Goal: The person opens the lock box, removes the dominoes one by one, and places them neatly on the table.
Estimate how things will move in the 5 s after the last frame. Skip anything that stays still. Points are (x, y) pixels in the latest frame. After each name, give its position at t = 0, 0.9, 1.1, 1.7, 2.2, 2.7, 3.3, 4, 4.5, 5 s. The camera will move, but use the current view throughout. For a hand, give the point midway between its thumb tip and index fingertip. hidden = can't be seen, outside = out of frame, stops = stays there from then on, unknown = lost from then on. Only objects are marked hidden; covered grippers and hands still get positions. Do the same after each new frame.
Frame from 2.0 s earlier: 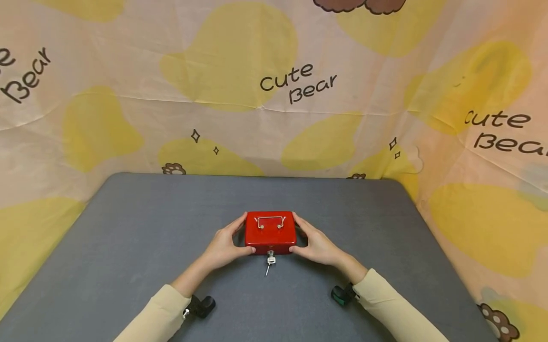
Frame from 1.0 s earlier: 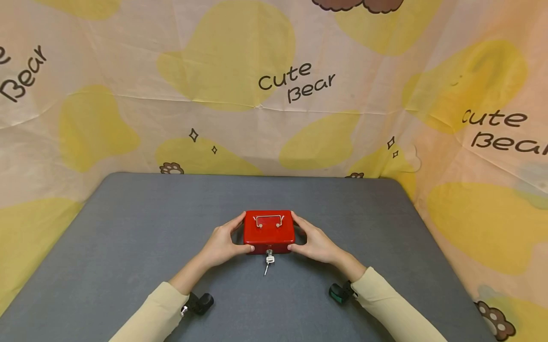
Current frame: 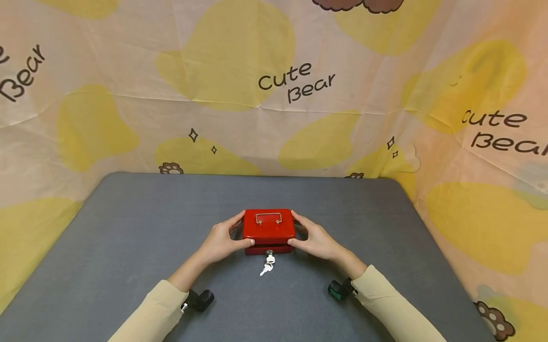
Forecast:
red lock box lid: (269, 225) (269, 218) (269, 218) (269, 214) (269, 212) (268, 209) (268, 203) (268, 200) stops
left hand: (246, 226) (246, 217) (246, 215) (246, 212) (244, 212) (244, 208) (242, 202) stops
right hand: (286, 226) (286, 218) (285, 218) (286, 216) (285, 212) (286, 206) (287, 200) stops

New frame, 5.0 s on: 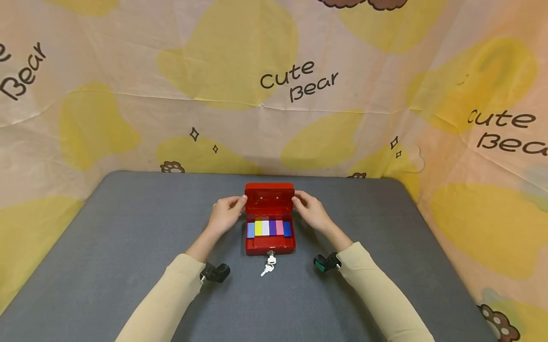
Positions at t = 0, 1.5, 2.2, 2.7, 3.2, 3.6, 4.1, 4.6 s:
left hand: (243, 198) (247, 230) stops
right hand: (288, 196) (288, 197) (288, 197) (289, 198) (294, 200) (296, 206) (284, 213) (270, 219)

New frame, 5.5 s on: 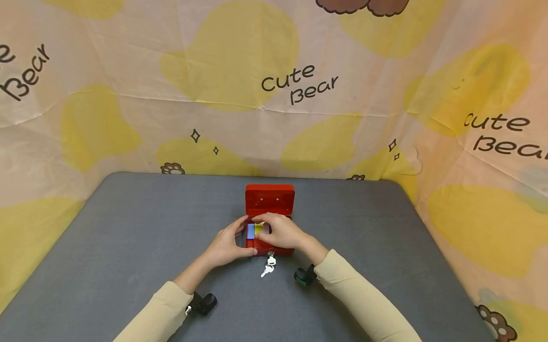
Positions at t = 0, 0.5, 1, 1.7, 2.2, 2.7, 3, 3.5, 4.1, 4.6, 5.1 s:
light blue domino: (251, 231) (251, 231) (251, 231) (251, 232) (251, 233) (252, 235) (252, 235) (252, 235) (253, 234) (260, 229) (274, 225)
right hand: (251, 229) (249, 230) (247, 230) (247, 233) (246, 234) (246, 237) (247, 237) (247, 237) (248, 235) (256, 230) (269, 226)

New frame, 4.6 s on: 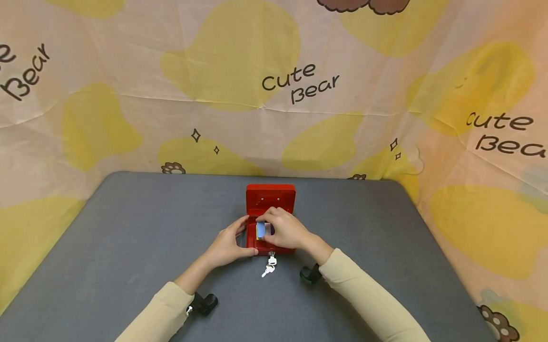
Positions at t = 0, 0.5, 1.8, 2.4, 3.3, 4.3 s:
light blue domino: (260, 229) (275, 225) (308, 223) stops
right hand: (256, 230) (270, 226) (303, 222) (305, 224) (304, 220) (282, 222)

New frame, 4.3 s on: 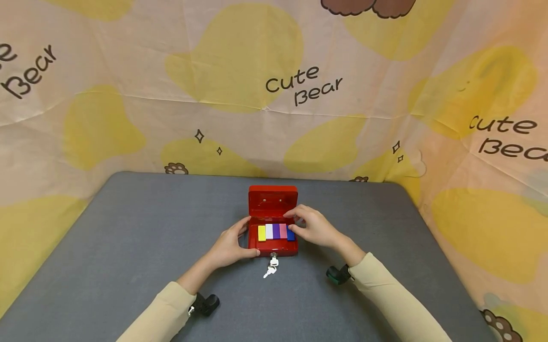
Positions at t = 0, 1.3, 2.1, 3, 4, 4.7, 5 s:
yellow domino: (262, 233) (262, 233) (261, 233) (261, 234) (263, 234) (274, 228) (282, 227)
right hand: (284, 223) (258, 232) (255, 234) (255, 235) (258, 234) (269, 230) (278, 227)

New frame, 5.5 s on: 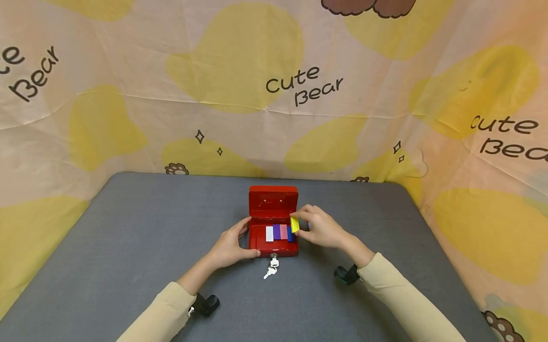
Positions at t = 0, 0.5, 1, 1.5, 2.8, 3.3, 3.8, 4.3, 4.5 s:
yellow domino: (295, 224) (309, 224) (316, 224) (320, 226) hidden (319, 225) (319, 225) hidden hidden
right hand: (291, 226) (304, 224) (312, 224) (316, 225) unknown

